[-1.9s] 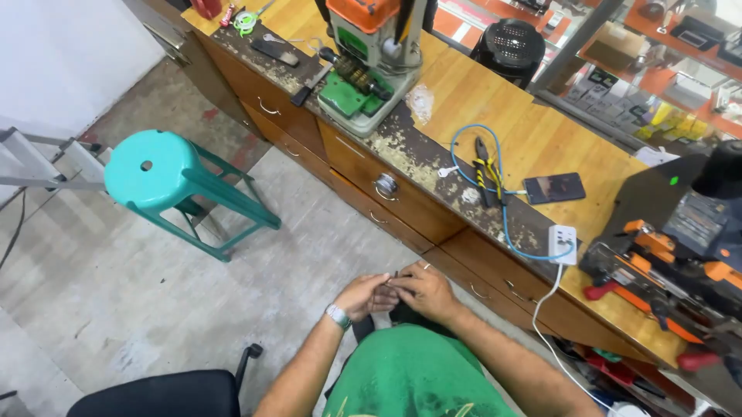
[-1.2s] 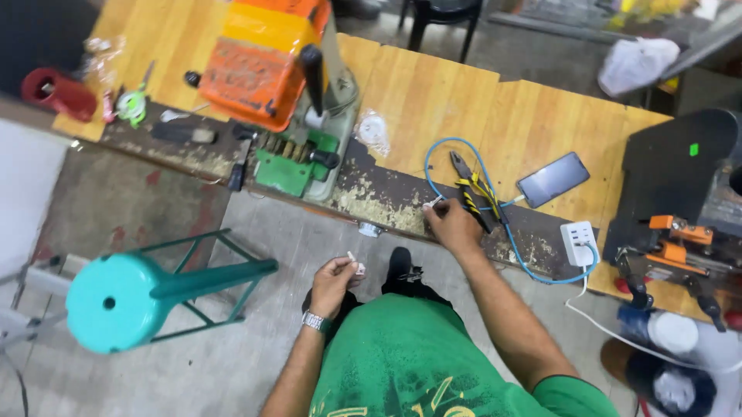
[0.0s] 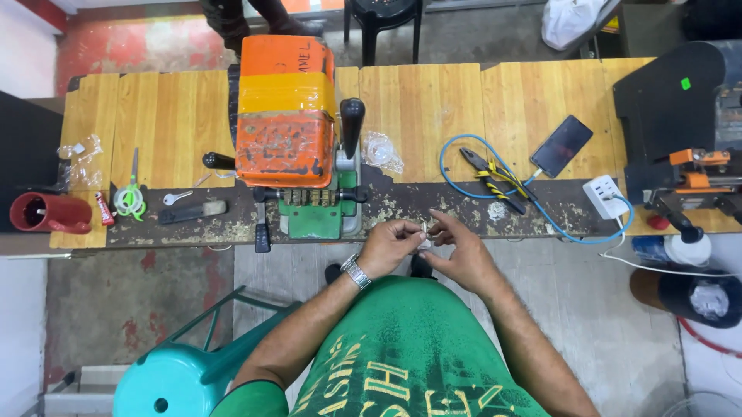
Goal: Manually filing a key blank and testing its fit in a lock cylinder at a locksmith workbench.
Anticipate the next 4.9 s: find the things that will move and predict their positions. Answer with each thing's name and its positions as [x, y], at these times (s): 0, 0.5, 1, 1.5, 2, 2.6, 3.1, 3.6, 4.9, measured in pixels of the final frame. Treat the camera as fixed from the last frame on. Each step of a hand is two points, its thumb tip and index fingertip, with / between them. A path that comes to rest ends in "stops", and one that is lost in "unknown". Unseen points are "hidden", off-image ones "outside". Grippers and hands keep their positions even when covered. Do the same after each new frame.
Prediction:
silver key: [423, 240] [424, 243] [426, 245] [426, 251] [426, 257] [426, 256] [427, 253] [427, 254] [417, 240]
silver key: [424, 243] [422, 247] [423, 252] [425, 258] [428, 264] [429, 264] [430, 261] [432, 262] [426, 247]
left hand: [422, 232]/[422, 225] [420, 236]/[428, 230] [424, 236]/[431, 230] [425, 239]/[433, 234] [426, 245]/[432, 240] [422, 242]/[429, 236] [423, 239]/[431, 231] [426, 237]/[433, 231] [411, 228]/[420, 221]
right hand: [424, 254]/[432, 213] [422, 261]/[424, 224] [425, 266]/[434, 222] [424, 268]/[431, 234] [426, 274]/[432, 235] [421, 268]/[430, 235] [419, 266]/[431, 233] [420, 265]/[432, 232] [418, 252]/[425, 218]

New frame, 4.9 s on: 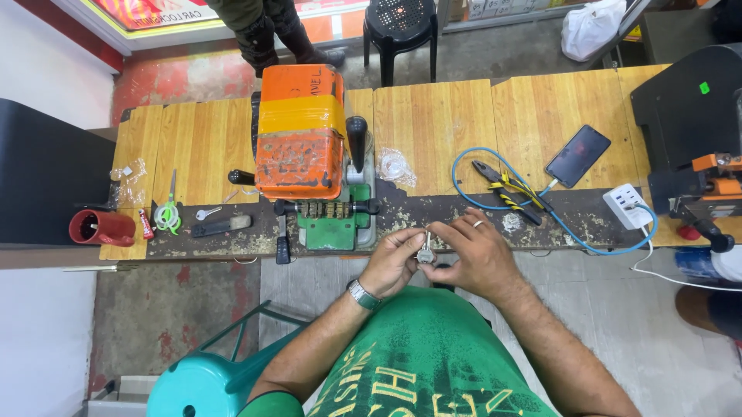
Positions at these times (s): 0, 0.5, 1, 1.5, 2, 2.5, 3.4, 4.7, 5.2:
silver key: [425, 249] [427, 248] [430, 252] [454, 246] [428, 244] [265, 241] [203, 234] [219, 248] [224, 261]
silver key: [425, 251] [429, 250] [430, 253] [454, 247] [429, 246] [266, 243] [204, 236] [219, 250] [225, 263]
left hand: [421, 238]/[429, 231] [425, 244]/[430, 231] [423, 248]/[432, 231] [452, 247]/[453, 228] [429, 244]/[424, 228] [264, 240]/[262, 226] [189, 234]/[193, 217] [213, 241]/[226, 231] [221, 255]/[235, 244]
right hand: [425, 261]/[429, 227] [426, 259]/[431, 228] [431, 262]/[434, 231] [454, 259]/[452, 226] [461, 235]/[456, 224] [471, 221]/[471, 222] [213, 226]/[217, 224] [226, 264]/[210, 232] [225, 280]/[214, 242]

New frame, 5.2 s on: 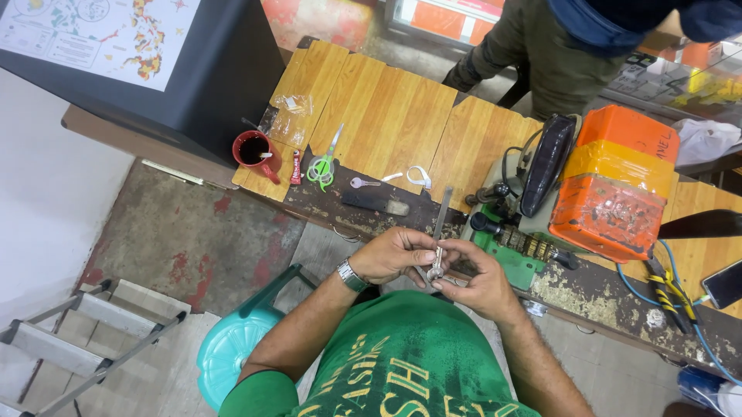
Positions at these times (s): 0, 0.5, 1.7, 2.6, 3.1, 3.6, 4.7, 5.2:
silver key: [436, 265] [441, 268] [426, 265] [430, 260] [429, 259] [437, 266] [438, 263] [424, 140]
silver key: [436, 268] [441, 269] [426, 266] [430, 261] [430, 260] [436, 268] [439, 264] [423, 147]
left hand: [434, 258]/[444, 250] [441, 262]/[451, 256] [423, 256]/[434, 249] [423, 251]/[436, 246] [424, 252]/[436, 244] [432, 254]/[442, 248] [435, 257]/[445, 250] [424, 136]/[425, 141]
right hand: [434, 285]/[439, 244] [438, 285]/[444, 248] [426, 279]/[428, 245] [428, 270]/[437, 240] [429, 270]/[435, 240] [435, 282]/[439, 243] [430, 278]/[438, 246] [479, 294]/[475, 276]

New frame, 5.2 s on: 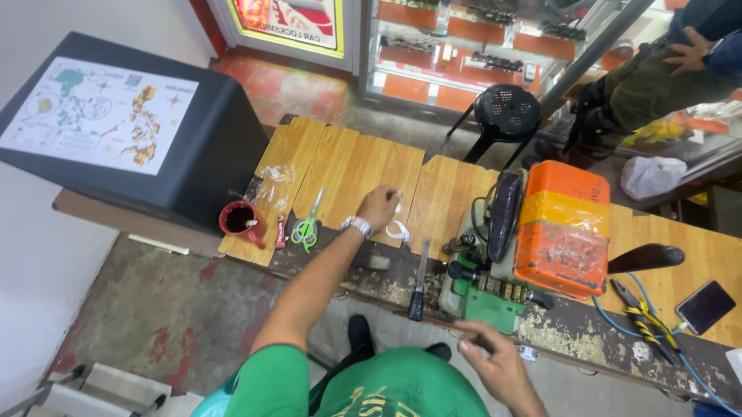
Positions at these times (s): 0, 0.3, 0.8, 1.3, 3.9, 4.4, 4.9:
silver key: [398, 199] [397, 190] [397, 175] [397, 175] [397, 175] [397, 175] [406, 176]
silver key: [398, 205] [401, 196] [407, 181] stops
left hand: [397, 196]/[399, 200] [403, 176]/[403, 177] [382, 219]/[383, 211] [353, 303]/[354, 291] [365, 300]/[361, 296] [408, 204]/[402, 180] [424, 202]/[423, 172]
right hand: [462, 344]/[457, 325] [491, 388]/[486, 376] [469, 382]/[462, 374] [415, 357]/[408, 350] unknown

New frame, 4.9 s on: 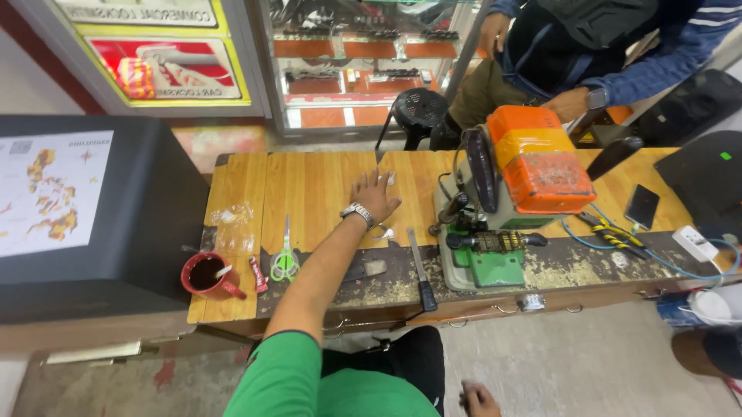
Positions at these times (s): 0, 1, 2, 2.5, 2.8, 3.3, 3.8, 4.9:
silver key: [375, 180] [391, 180] [381, 181] [383, 186] [383, 186] [382, 186] [382, 186] hidden
left hand: [399, 200]/[388, 173] [395, 179]/[384, 179] [383, 184]/[368, 173] [377, 189]/[375, 189] [380, 189]/[376, 188] [377, 286]/[380, 284] [353, 311]/[353, 311] [349, 257]/[345, 249]
right hand: [464, 383]/[464, 379] [424, 291]/[428, 279] [423, 298]/[429, 284] stops

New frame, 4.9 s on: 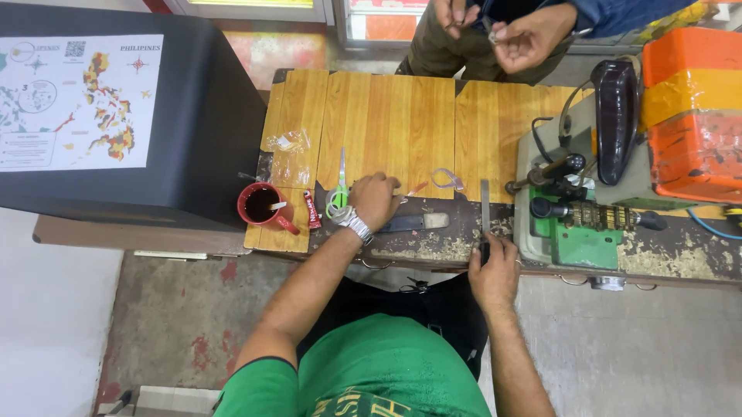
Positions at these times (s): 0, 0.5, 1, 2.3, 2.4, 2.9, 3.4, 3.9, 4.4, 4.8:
silver round-headed key blank: hidden hidden hidden [397, 201] [395, 196] [413, 222] [425, 229] [426, 230] [422, 229] [416, 218]
small white-rimmed magnifying lens: [444, 178] [444, 178] [444, 178] [451, 174] [453, 170] [444, 217] [443, 226] [442, 229] [438, 227] [447, 181]
left hand: [402, 199]/[398, 190] [419, 199]/[410, 196] [416, 193]/[407, 191] [393, 207]/[395, 202] [389, 206]/[395, 196] [415, 224]/[418, 220] [423, 228]/[426, 224] [422, 230]/[426, 225] [419, 231]/[423, 225] [408, 225]/[413, 223]
right hand: [475, 254]/[486, 234] [474, 259]/[491, 232] [473, 257]/[492, 231] [453, 174]/[456, 166] [457, 170]/[458, 155] [449, 206]/[438, 198] [447, 213]/[437, 206] [446, 215]/[437, 208] [445, 216]/[436, 209] [452, 172]/[445, 166]

